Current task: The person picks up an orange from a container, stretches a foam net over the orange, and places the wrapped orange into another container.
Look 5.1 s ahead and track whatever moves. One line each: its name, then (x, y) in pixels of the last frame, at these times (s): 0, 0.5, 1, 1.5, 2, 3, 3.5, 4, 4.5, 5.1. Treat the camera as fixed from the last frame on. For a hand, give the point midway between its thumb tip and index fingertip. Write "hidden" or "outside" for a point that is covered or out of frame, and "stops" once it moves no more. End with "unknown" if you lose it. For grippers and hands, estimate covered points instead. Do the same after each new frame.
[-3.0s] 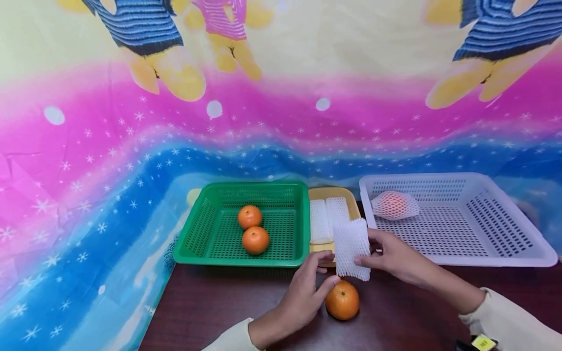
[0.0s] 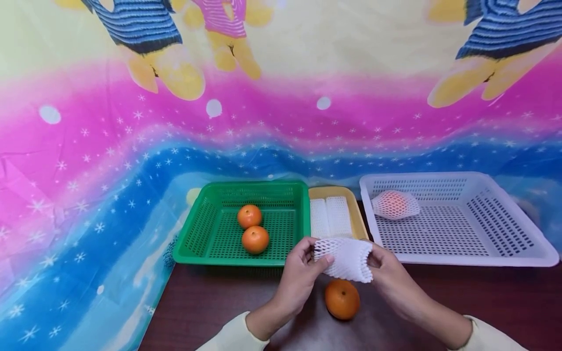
orange: (342, 299) (342, 299) (342, 299) (342, 299) (342, 299) (342, 299) (342, 299) (343, 290) (343, 285) (347, 287)
white foam net: (344, 259) (335, 273) (342, 272) (353, 246) (347, 258) (342, 293) (342, 294) (342, 290) (341, 285) (345, 287)
left hand: (334, 252) (338, 262) (334, 253) (323, 237) (322, 242) (322, 278) (325, 281) (330, 274) (332, 267) (333, 266)
right hand: (351, 255) (344, 260) (357, 280) (384, 247) (383, 251) (360, 276) (357, 283) (357, 274) (354, 270) (358, 266)

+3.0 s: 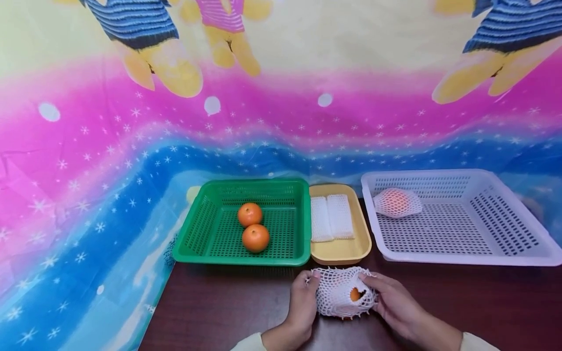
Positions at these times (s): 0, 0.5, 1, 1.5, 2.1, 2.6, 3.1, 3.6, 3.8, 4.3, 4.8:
orange: (343, 296) (343, 296) (344, 291) (344, 286) (348, 288) (347, 290) (339, 280) (350, 279) (353, 275) (363, 270) (358, 261)
white foam net: (342, 292) (342, 294) (343, 289) (342, 285) (346, 287) (346, 289) (339, 280) (351, 279) (355, 275) (363, 271) (358, 263)
left hand: (323, 277) (326, 280) (331, 273) (332, 266) (334, 266) (334, 265) (338, 262) (336, 255) (338, 259) (345, 250) (351, 254)
right hand: (361, 275) (358, 282) (358, 274) (356, 269) (359, 266) (357, 268) (352, 270) (354, 280) (362, 277) (370, 271) (367, 258)

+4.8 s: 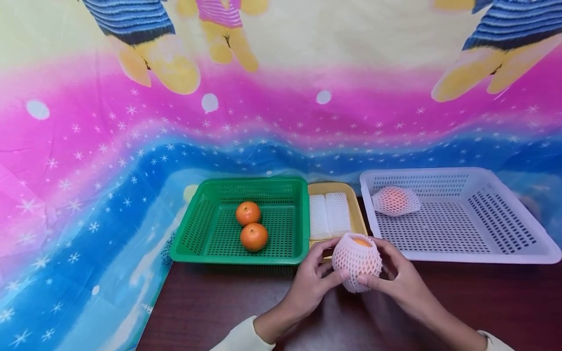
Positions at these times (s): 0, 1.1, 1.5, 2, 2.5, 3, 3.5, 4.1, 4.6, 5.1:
orange: (357, 260) (406, 213) (403, 225) (400, 228) (399, 227) (400, 225) (404, 226) (411, 228) stops
white foam net: (357, 262) (403, 213) (402, 225) (398, 228) (397, 227) (398, 225) (403, 226) (411, 229) stops
left hand: (349, 253) (391, 253) (400, 253) (400, 252) (402, 254) (363, 255) (271, 251) (231, 258) stops
right hand: (366, 256) (407, 215) (410, 224) (405, 229) (405, 226) (401, 224) (374, 220) (292, 221) (258, 238) (250, 242)

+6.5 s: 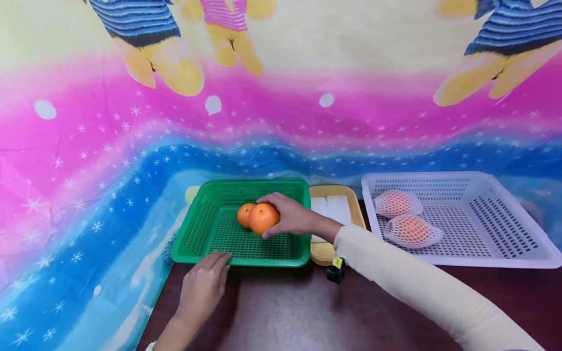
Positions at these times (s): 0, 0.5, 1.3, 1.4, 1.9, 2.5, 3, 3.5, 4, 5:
orange: (264, 218) (291, 220) (327, 238) (331, 243) (344, 271) (342, 292) (341, 296) stops
left hand: (232, 261) (255, 242) (326, 238) (330, 243) (345, 272) (345, 292) (343, 296) (344, 297) (337, 280) (336, 274)
right hand: (261, 220) (290, 220) (329, 241) (332, 246) (348, 273) (346, 294) (343, 297) (345, 300) (344, 291) (327, 221)

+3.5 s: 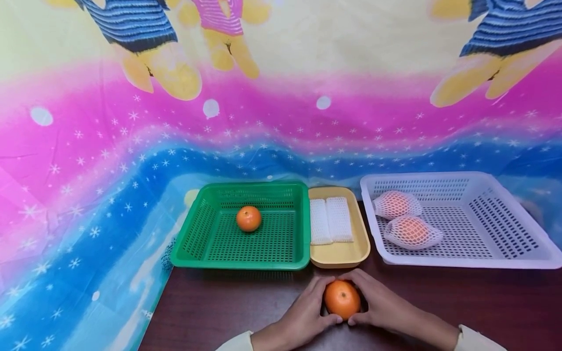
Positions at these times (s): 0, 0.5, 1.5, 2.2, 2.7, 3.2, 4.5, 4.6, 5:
white foam net: (320, 220) (320, 220) (320, 220) (315, 219) (318, 212) (339, 222) (359, 287) (359, 290) (361, 291)
left hand: (344, 300) (336, 282) (335, 276) (347, 297) (347, 300) (346, 300) (335, 269) stops
right hand: (345, 303) (344, 293) (326, 223) (326, 225) (333, 224) (346, 228) (349, 267) (353, 260) (352, 258)

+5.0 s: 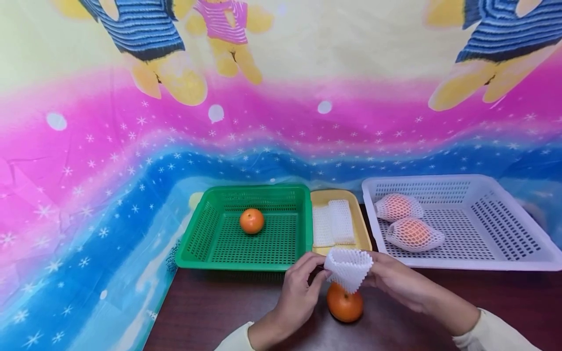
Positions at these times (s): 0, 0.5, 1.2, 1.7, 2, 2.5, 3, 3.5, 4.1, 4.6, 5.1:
white foam net: (349, 269) (338, 285) (334, 283) (337, 291) (342, 290) (336, 261) (345, 237) (357, 235) (344, 292) (346, 300) (348, 307)
left hand: (337, 269) (343, 270) (338, 272) (343, 270) (342, 268) (329, 248) (323, 233) (318, 231) (323, 271) (327, 284) (332, 291)
right hand: (353, 259) (344, 278) (345, 273) (345, 270) (346, 269) (350, 252) (373, 226) (396, 226) (368, 270) (358, 284) (359, 288)

